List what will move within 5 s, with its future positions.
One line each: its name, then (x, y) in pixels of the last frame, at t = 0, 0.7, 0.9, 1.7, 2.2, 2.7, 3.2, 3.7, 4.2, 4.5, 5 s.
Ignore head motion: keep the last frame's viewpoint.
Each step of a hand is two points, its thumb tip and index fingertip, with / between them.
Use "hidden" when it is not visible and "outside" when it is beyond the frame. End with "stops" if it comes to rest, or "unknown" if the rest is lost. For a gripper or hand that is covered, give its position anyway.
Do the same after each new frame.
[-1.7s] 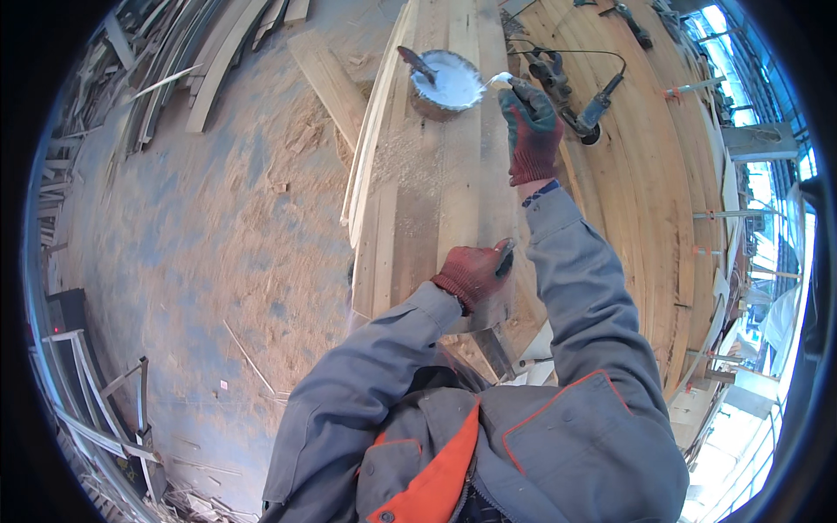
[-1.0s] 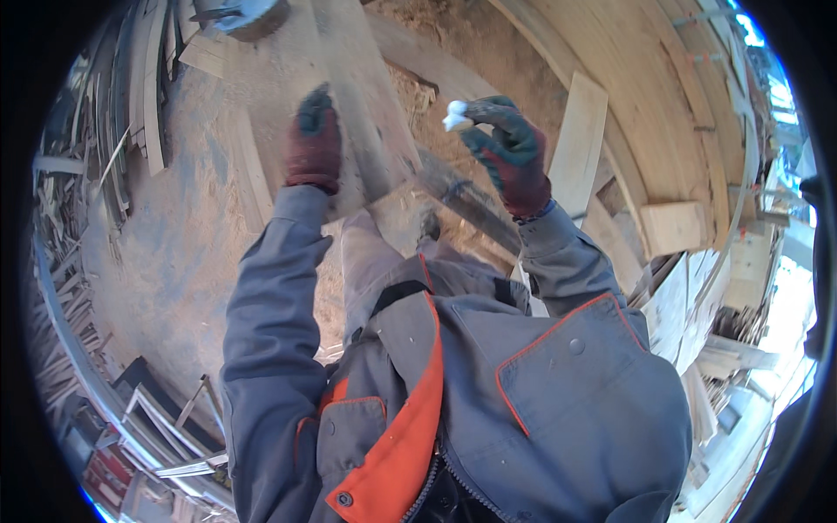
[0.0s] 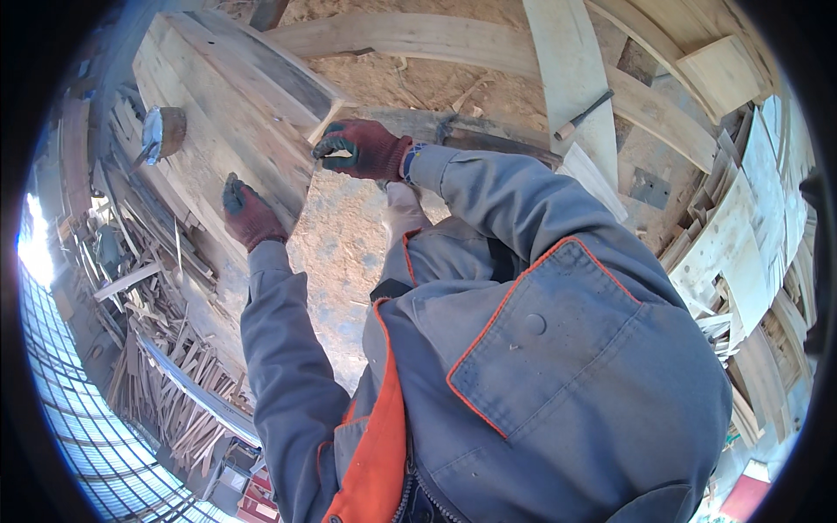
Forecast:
small wooden wedge with white tip: (318, 156) hidden hidden (315, 146) (314, 141) (309, 143) (306, 142) hidden hidden hidden (307, 162)
left hand: (240, 187)/(236, 178) (241, 186)/(235, 178) (241, 187)/(236, 178) (246, 172)/(243, 157) (246, 171)/(244, 154) (242, 171)/(240, 155) (243, 174)/(242, 157) (237, 176)/(237, 160) (241, 181)/(240, 165) (240, 180)/(237, 163) (292, 110)/(299, 80)
right hand: (329, 167)/(319, 155) (323, 165)/(324, 157) (318, 159)/(320, 152) (315, 158)/(322, 145) (312, 152)/(315, 142) (309, 151)/(310, 143) (312, 155)/(307, 145) (318, 134)/(311, 140) (305, 143)/(304, 161) (315, 129)/(314, 142) (322, 189)/(342, 158)

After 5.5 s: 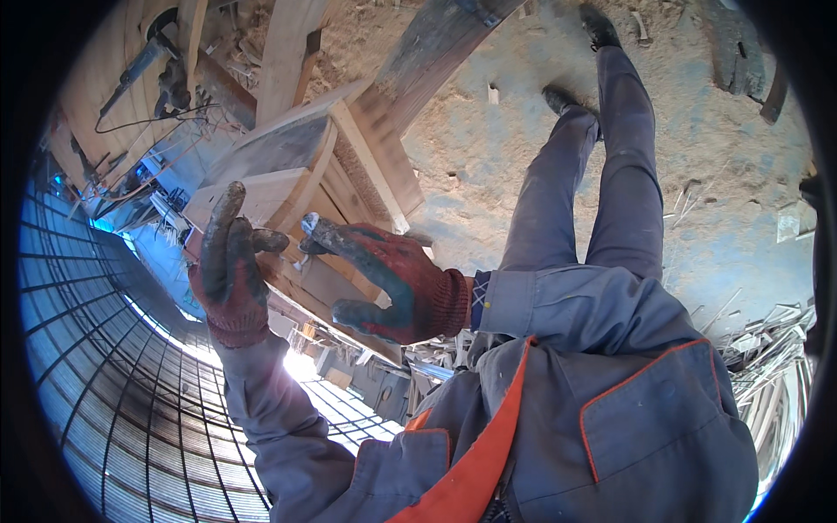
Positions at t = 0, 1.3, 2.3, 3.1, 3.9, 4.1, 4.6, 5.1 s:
small wooden wedge: hidden hidden hidden hidden (362, 384) (378, 401) (434, 436) (444, 415)
left hand: (236, 235)/(233, 199) (216, 263)/(204, 231) (218, 247)/(196, 225) (271, 368)/(263, 331) (321, 379)/(307, 371) (340, 397)/(320, 385) (420, 451)/(405, 424) (462, 423)/(439, 411)
right hand: (342, 316)/(327, 237) (372, 261)/(355, 197) (371, 278)/(350, 207) (378, 424)/(325, 389) (381, 470)/(325, 468) (389, 475)/(335, 482) (438, 447)/(417, 423) (448, 422)/(431, 404)

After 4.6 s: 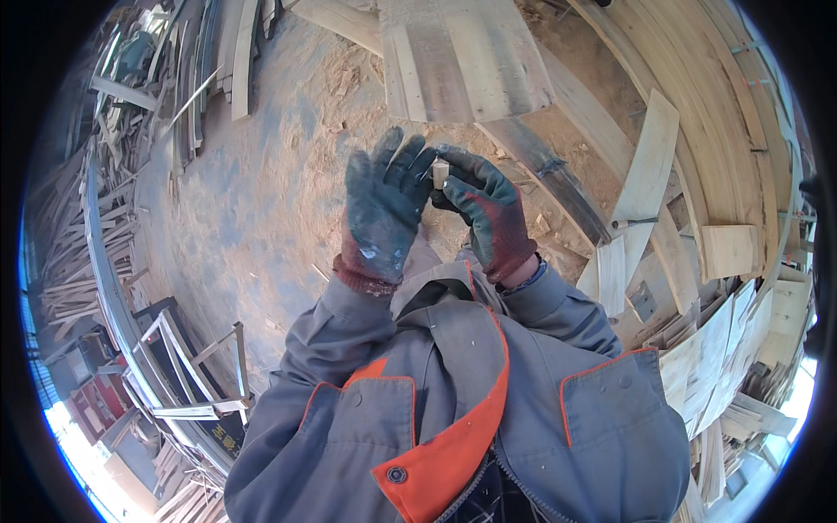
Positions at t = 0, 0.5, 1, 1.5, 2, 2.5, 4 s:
small wooden wedge: (439, 174) (341, 172) (341, 186) (365, 173) (383, 164) (383, 165) (399, 132)
left hand: (351, 157)/(399, 134) (335, 198)/(336, 165) (332, 207)/(339, 178) (359, 194)/(364, 171) (379, 184)/(375, 162) (378, 176)/(377, 162) (380, 90)/(396, 76)
right hand: (451, 182)/(444, 154) (346, 180)/(351, 154) (341, 188)/(344, 180) (369, 181)/(369, 169) (386, 173)/(385, 157) (391, 171)/(389, 157) (384, 132)/(403, 133)

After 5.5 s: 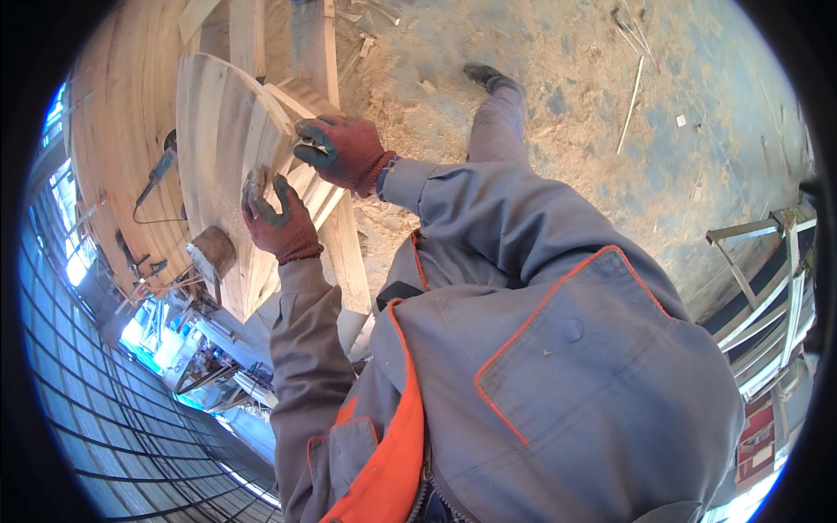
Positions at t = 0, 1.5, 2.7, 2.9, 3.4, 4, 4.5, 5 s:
left hand: (281, 179)/(261, 172) (276, 184)/(265, 177) (277, 184)/(264, 178) (279, 183)/(264, 180) (279, 184)/(262, 181) (280, 184)/(263, 180) (286, 181)/(262, 178) (296, 165)/(236, 182)
right hand: (302, 153)/(302, 132) (298, 152)/(295, 126) (296, 150)/(296, 125) (296, 149)/(295, 127) (302, 150)/(285, 113) (300, 155)/(303, 136) (304, 152)/(297, 136) (320, 159)/(295, 140)

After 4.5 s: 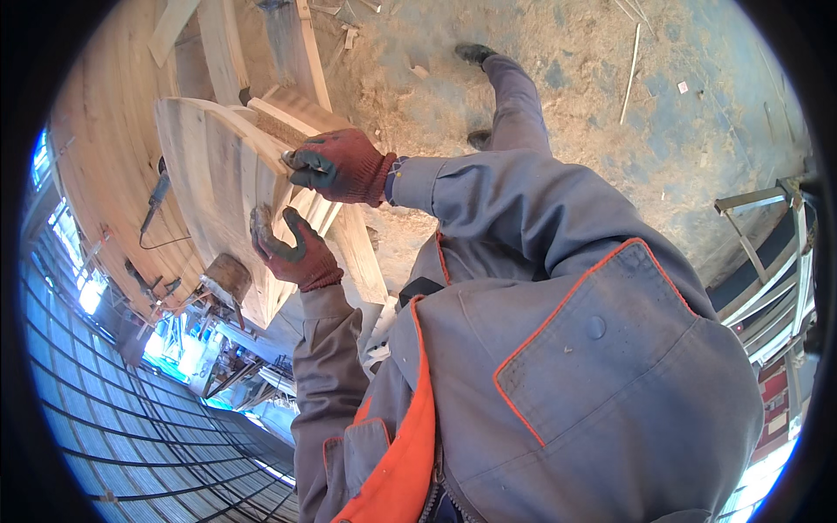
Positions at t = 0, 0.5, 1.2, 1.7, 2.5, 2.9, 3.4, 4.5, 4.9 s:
small wooden wedge: (288, 160) (287, 164) (293, 178) (297, 191) (277, 194) (288, 191) hidden (248, 237) (248, 295)
left hand: (289, 209)/(264, 211) (296, 189)/(239, 215) (301, 196)/(251, 211) (305, 191)/(253, 212) (282, 200)/(250, 225) (297, 188)/(247, 209) (307, 180)/(262, 209) (274, 241)/(243, 260) (272, 289)/(251, 309)
right hand: (302, 179)/(292, 164) (319, 183)/(290, 168) (292, 172)/(301, 179) (295, 182)/(307, 189) (290, 180)/(296, 194) (300, 177)/(300, 181) (306, 183)/(296, 152) (258, 246)/(239, 233) (241, 296)/(237, 291)

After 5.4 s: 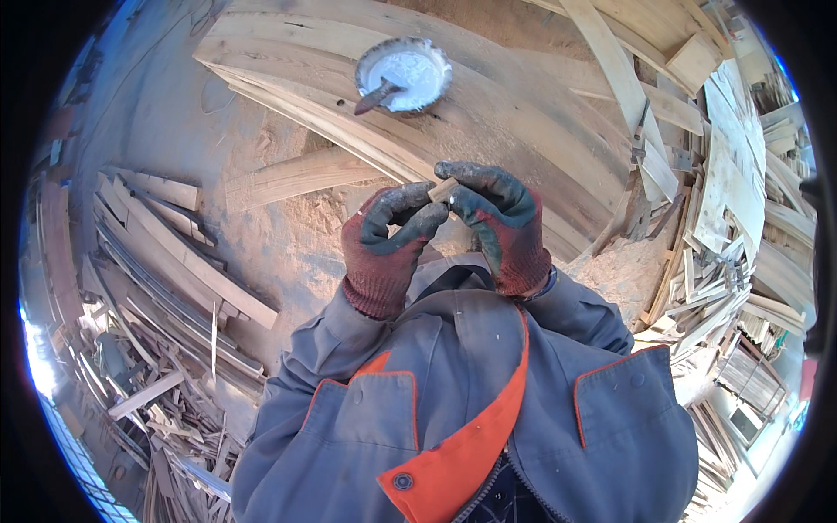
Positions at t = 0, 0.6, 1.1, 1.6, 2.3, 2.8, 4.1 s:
small wooden wedge: (443, 190) (382, 167) (306, 135) (346, 86) (381, 77) (383, 74) (372, 60)
brown-handled glue spatula: (377, 97) (377, 97) (383, 95) (407, 87) (439, 73) (445, 78) (437, 82)
left hand: (442, 214)/(425, 186) (365, 184)/(377, 173) (292, 146)/(308, 138) (330, 98)/(330, 87) (374, 86)/(376, 79) (371, 84)/(370, 73) (360, 67)/(359, 62)
right hand: (455, 196)/(447, 172) (388, 182)/(388, 149) (368, 143)/(380, 112) (397, 86)/(413, 80) (469, 101)/(473, 85) (471, 112)/(480, 94) (466, 113)/(472, 96)

